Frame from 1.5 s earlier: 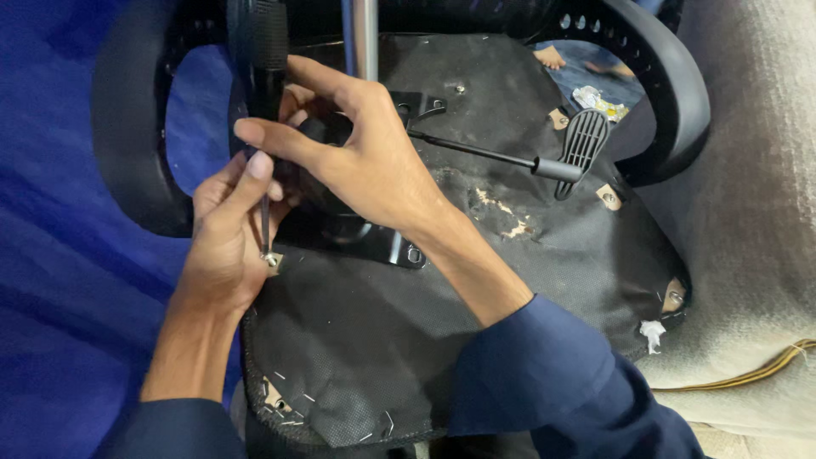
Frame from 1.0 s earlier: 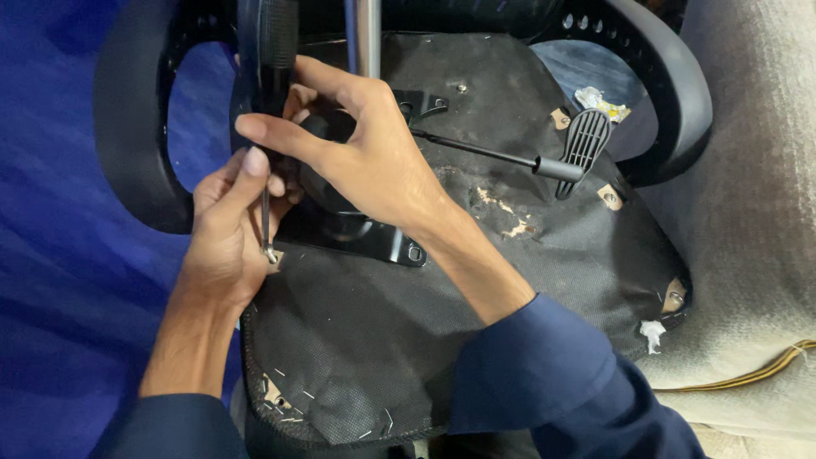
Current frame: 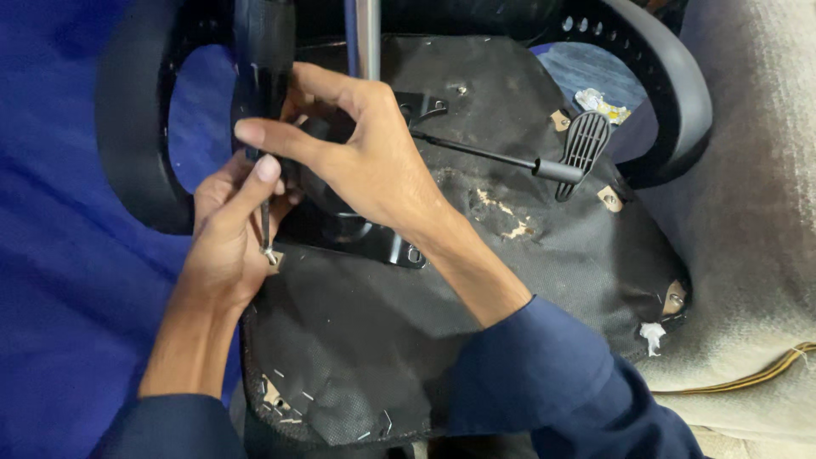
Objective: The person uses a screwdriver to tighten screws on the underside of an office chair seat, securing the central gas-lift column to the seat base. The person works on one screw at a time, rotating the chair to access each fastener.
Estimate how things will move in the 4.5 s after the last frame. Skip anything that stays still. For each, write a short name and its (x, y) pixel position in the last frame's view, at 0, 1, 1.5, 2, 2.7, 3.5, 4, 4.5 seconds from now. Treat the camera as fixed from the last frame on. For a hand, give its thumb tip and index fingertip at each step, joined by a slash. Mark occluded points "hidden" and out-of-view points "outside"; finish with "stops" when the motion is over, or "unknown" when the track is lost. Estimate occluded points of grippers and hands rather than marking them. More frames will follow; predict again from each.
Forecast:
black-handled screwdriver: (265, 102) (274, 101) (267, 97) (274, 103) (278, 103) (265, 104) (260, 104) (248, 109)
left hand: (262, 159)/(276, 168) (254, 149)/(267, 179) (231, 132)/(281, 166) (238, 143)/(264, 146) (284, 248)/(282, 219) (281, 254)/(275, 234) (287, 250)/(283, 230) (267, 179)/(275, 166)
right hand: (260, 140)/(273, 115) (249, 123)/(248, 56) (264, 109)/(271, 33) (262, 104)/(298, 27) (275, 107)/(305, 43) (264, 112)/(295, 41) (263, 118)/(287, 40) (243, 138)/(271, 46)

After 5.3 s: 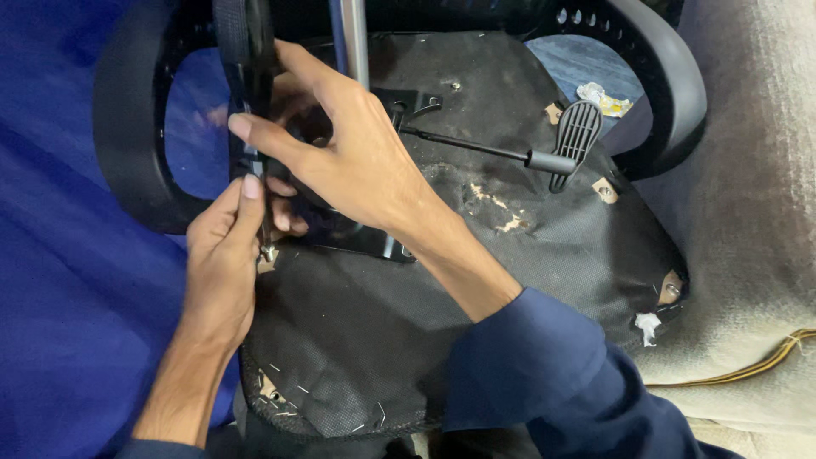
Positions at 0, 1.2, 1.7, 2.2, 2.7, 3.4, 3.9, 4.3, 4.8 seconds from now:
left hand: (252, 179)/(291, 196) (257, 184)/(282, 184) (249, 183)/(282, 186) (246, 186)/(284, 188) (262, 188)/(283, 181) (256, 180)/(284, 186) (231, 163)/(259, 177) (228, 161)/(283, 191) (229, 160)/(286, 192)
right hand: (230, 129)/(243, 29) (239, 142)/(255, 70) (256, 135)/(272, 57) (247, 134)/(245, 77) (244, 126)/(254, 78) (241, 136)/(257, 120) (237, 134)/(237, 78) (234, 132)/(250, 52) (213, 125)/(233, 49)

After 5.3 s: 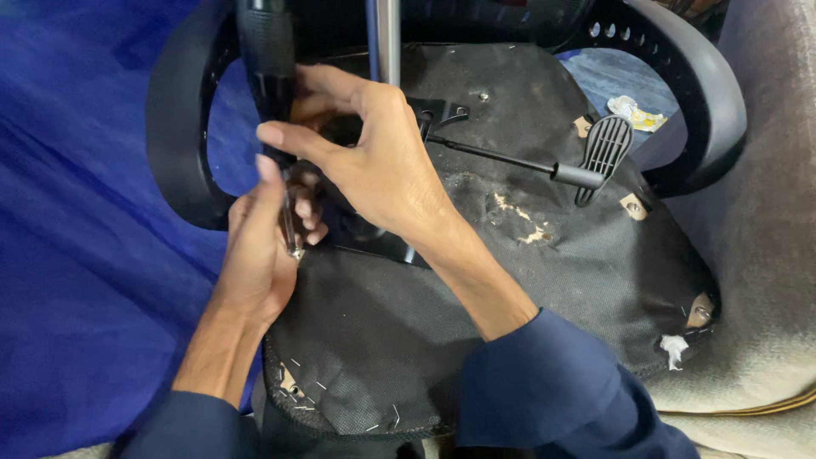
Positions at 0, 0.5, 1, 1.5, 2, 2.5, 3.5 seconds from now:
left hand: (262, 164)/(312, 186) (258, 164)/(309, 182) (257, 166)/(308, 185) (272, 170)/(301, 179) (262, 168)/(290, 172) (261, 168)/(289, 173) (248, 159)/(308, 192)
right hand: (261, 134)/(277, 68) (273, 139)/(281, 94) (252, 134)/(272, 65) (268, 148)/(285, 130) (266, 146)/(277, 116) (262, 149)/(301, 80) (266, 150)/(272, 56)

